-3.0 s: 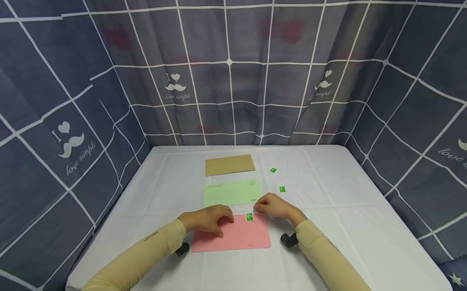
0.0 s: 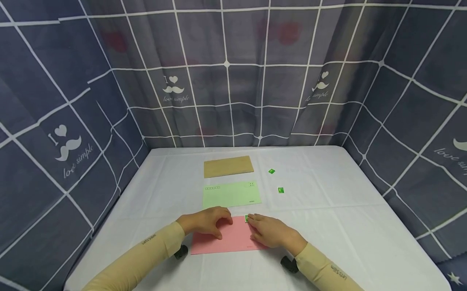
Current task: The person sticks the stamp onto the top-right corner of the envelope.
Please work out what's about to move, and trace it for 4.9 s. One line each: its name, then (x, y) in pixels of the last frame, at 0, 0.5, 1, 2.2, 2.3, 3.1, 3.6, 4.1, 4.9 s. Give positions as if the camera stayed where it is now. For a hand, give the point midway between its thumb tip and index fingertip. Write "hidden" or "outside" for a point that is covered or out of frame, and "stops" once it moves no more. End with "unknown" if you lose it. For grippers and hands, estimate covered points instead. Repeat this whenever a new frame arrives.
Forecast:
left hand: (224, 235) (224, 235) (224, 234) (224, 234) (224, 234) (226, 232) (228, 228) (227, 224) (226, 211)
right hand: (247, 230) (248, 231) (247, 230) (247, 226) (248, 225) (252, 220) (255, 216) (258, 215) (259, 213)

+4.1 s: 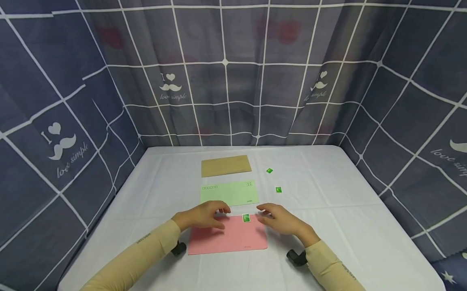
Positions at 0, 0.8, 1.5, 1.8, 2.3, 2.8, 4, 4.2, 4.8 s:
left hand: (225, 224) (224, 211) (221, 199) stops
right hand: (256, 215) (257, 213) (257, 213) (257, 213) (258, 213) (259, 210) (266, 210) stops

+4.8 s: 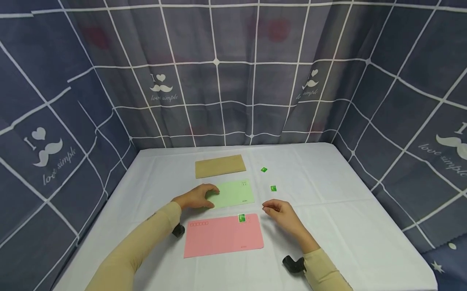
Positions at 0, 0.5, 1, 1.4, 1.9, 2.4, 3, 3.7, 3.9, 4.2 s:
right hand: (263, 209) (268, 205) (271, 204) (274, 203) (276, 200) (279, 197) (279, 194) stops

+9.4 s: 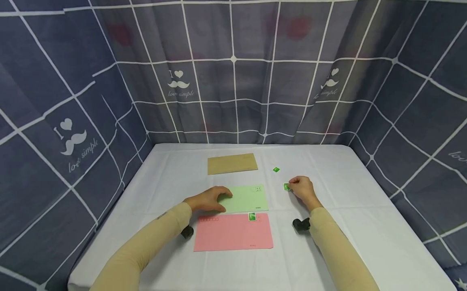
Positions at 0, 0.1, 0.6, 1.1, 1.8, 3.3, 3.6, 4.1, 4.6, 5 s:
green postage stamp: (287, 187) (287, 187) (287, 187) (287, 185) (284, 184) (277, 184) (275, 184) (271, 184) (268, 185) (266, 185)
right hand: (289, 186) (289, 186) (289, 185) (289, 184) (285, 183) (279, 183) (277, 182) (272, 183) (269, 183) (268, 183)

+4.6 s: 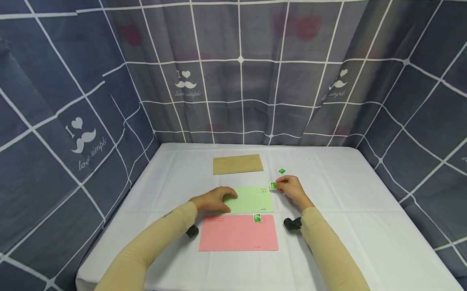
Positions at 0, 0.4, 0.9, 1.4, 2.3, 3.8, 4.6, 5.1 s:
green postage stamp: (274, 186) (272, 186) (269, 186) (269, 186) (264, 186) (260, 189) stops
right hand: (275, 185) (273, 185) (271, 185) (271, 185) (265, 185) (260, 187) stops

